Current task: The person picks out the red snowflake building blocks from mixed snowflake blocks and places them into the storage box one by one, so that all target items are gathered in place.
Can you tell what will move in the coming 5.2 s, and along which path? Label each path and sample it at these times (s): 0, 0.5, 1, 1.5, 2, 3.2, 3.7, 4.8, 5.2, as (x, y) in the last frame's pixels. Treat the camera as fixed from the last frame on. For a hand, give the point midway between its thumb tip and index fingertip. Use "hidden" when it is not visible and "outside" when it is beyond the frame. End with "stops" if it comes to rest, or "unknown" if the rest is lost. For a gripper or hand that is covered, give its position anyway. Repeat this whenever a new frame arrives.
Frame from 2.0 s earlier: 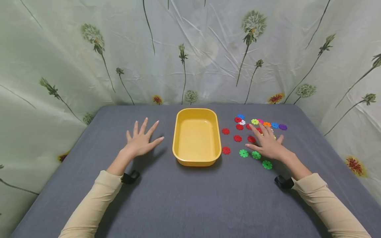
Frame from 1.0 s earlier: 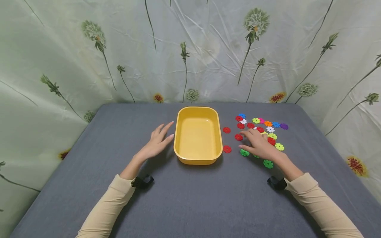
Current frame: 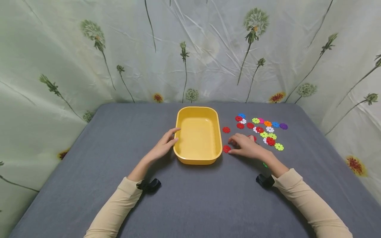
red snowflake block: (227, 149) (227, 149) (227, 148) (227, 148) (227, 147) (227, 142) (230, 135) (225, 121) (220, 119)
right hand: (228, 149) (226, 149) (226, 150) (225, 149) (224, 149) (227, 141) (230, 134) (226, 120) (220, 118)

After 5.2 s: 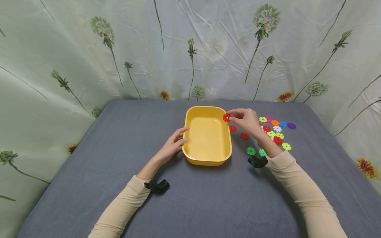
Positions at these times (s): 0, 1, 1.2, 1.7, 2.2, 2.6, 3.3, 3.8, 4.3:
red snowflake block: (227, 118) (213, 112) (209, 111) (203, 114) (199, 117) (198, 121) (198, 124) stops
right hand: (227, 116) (212, 109) (209, 109) (203, 111) (199, 116) (198, 118) (197, 122) stops

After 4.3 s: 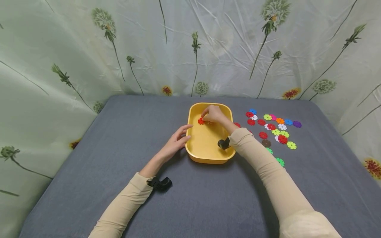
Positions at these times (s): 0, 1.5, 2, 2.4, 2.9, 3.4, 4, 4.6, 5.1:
right hand: (200, 119) (204, 113) (208, 109) (215, 105) (226, 103) (234, 107) (239, 113) (238, 120) (236, 124)

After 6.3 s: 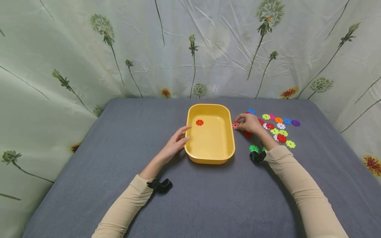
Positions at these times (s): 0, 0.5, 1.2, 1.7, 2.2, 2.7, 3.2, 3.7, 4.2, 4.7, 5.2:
red snowflake block: (236, 126) (235, 125) (237, 124) (239, 122) (241, 119) (240, 116) (239, 113) (235, 109) (227, 107) (218, 106) (210, 107)
right hand: (234, 125) (234, 125) (237, 122) (238, 121) (240, 118) (241, 115) (240, 111) (235, 108) (227, 105) (217, 104) (209, 106)

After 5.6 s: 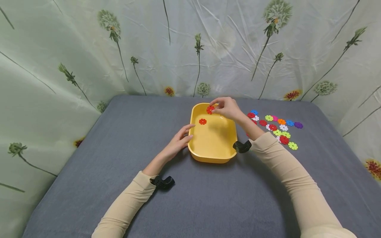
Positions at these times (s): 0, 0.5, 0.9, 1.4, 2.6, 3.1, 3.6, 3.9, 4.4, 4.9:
red snowflake block: (210, 110) (207, 114) (205, 116) (203, 124) (202, 128) stops
right hand: (210, 109) (207, 113) (204, 115) (202, 122) (203, 126) (203, 126) (204, 127) (204, 127) (206, 123) (210, 119)

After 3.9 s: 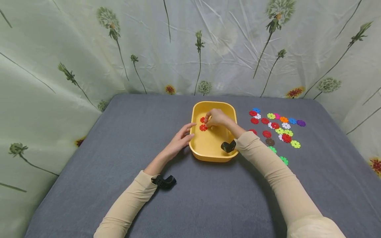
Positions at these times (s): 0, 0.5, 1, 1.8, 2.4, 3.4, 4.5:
right hand: (205, 125) (207, 122) (211, 118) (219, 114) (225, 112) (240, 115) (253, 126)

